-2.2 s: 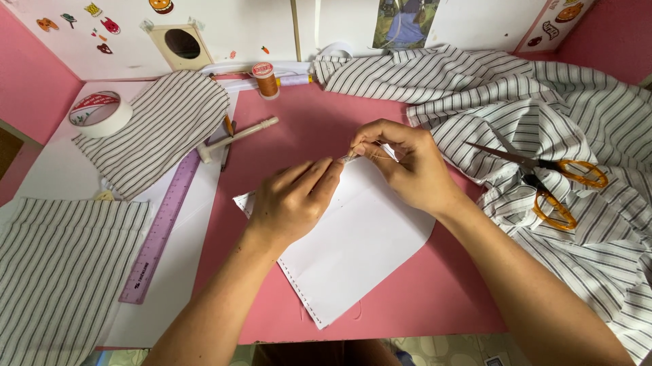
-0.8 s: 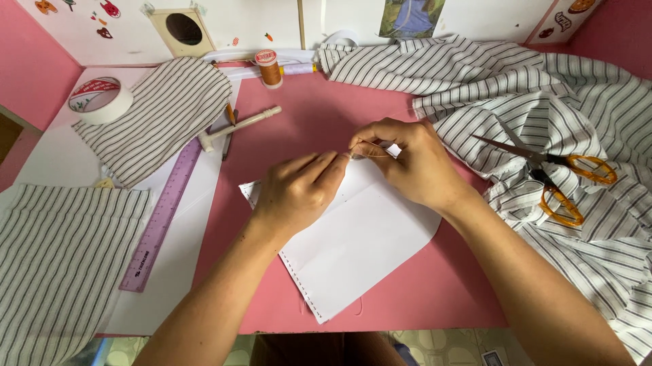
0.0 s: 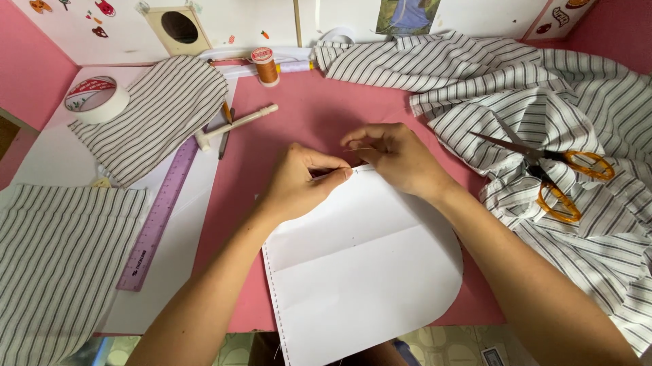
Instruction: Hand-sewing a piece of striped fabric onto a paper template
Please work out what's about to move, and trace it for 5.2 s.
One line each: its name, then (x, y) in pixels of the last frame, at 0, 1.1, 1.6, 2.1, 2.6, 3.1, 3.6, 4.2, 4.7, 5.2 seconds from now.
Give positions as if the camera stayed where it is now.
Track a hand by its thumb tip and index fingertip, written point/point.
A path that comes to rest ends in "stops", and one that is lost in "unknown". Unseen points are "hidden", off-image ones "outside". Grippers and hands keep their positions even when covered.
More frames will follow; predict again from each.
white paper template with striped fabric backing: (357, 254) (355, 246) (355, 244) (358, 242) (360, 243) (324, 191) (282, 157) (332, 217) stops
sewing needle with thread: (356, 169) (343, 159) (346, 150) (341, 150) (339, 149) (510, 42) (542, 30) (372, 114) (394, 94) (440, 59)
left hand: (346, 175)/(352, 171) (333, 160)/(338, 155) (336, 160)/(339, 153) (339, 157)/(341, 152) (340, 158)/(343, 153) (275, 126)/(277, 141) (212, 121)/(210, 144) (326, 133)/(311, 88) (355, 162)/(350, 180) (313, 149)/(309, 139)
right hand: (357, 150)/(340, 142) (374, 154)/(356, 129) (352, 149)/(354, 146) (346, 140)/(348, 144) (346, 148)/(348, 151) (504, 51)/(486, 62) (531, 39)/(517, 47) (379, 124)/(372, 134) (393, 101)/(377, 110) (441, 71)/(427, 77)

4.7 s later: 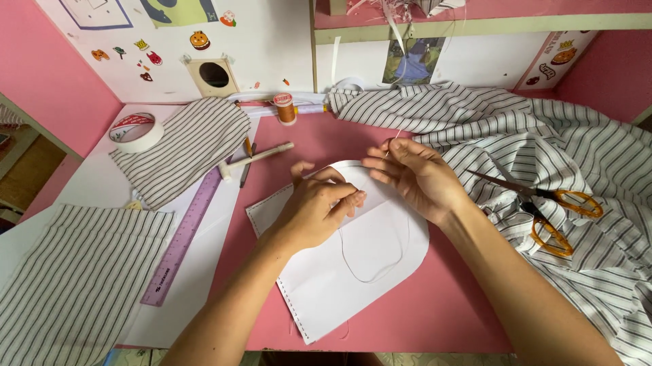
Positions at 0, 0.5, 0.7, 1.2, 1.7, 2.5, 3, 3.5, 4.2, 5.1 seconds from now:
white paper template with striped fabric backing: (341, 244) (341, 239) (326, 225) (331, 222) (348, 255) (359, 247) stops
sewing needle with thread: (396, 136) (435, 109) (508, 91) (470, 99) (358, 182) (349, 173) stops
left hand: (362, 194)/(357, 209) (324, 182)/(321, 173) (293, 170)/(278, 186) (296, 160)/(298, 159) (340, 183)/(338, 182) (341, 179)/(339, 171) stops
right hand: (395, 143)/(382, 150) (436, 118)/(424, 124) (506, 92)/(497, 96) (471, 109)/(458, 112) (364, 173)/(363, 161) (358, 179)/(361, 183) stops

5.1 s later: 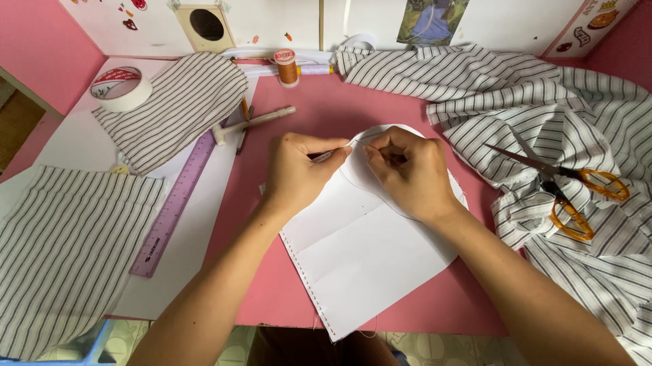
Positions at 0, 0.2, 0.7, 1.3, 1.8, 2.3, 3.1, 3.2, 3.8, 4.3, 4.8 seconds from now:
white paper template with striped fabric backing: (365, 224) (364, 241) (367, 221) (369, 245) (342, 244) (316, 216) (353, 226) (357, 223) (361, 221) stops
sewing needle with thread: (360, 144) (364, 150) (360, 146) (375, 150) (564, 74) outside (357, 143) stops
left hand: (347, 152)/(348, 140) (355, 160)/(359, 154) (347, 150)/(357, 146) (359, 168)/(367, 157) (337, 168)/(340, 160) (293, 146)/(293, 140) (341, 148)/(340, 138) (342, 148)/(343, 138) (346, 146)/(344, 133) stops
right hand: (368, 151)/(370, 156) (370, 153)/(372, 159) (371, 147)/(362, 160) (382, 138)/(373, 148) (571, 74)/(548, 86) outside (365, 149)/(365, 148) stops

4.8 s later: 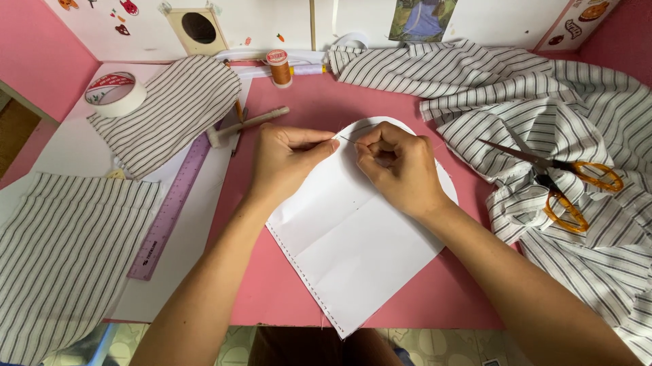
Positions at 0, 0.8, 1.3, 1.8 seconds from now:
white paper template with striped fabric backing: (356, 217) (335, 198) (339, 209) (338, 211)
sewing needle with thread: (347, 139) (330, 122) (364, 143) (366, 144)
left hand: (335, 143)/(334, 129) (318, 136)/(328, 136) (348, 154)/(355, 154) (352, 153)/(357, 157)
right hand: (358, 150)/(358, 151) (385, 137)/(386, 132) (377, 134)/(368, 132) (380, 129)/(372, 138)

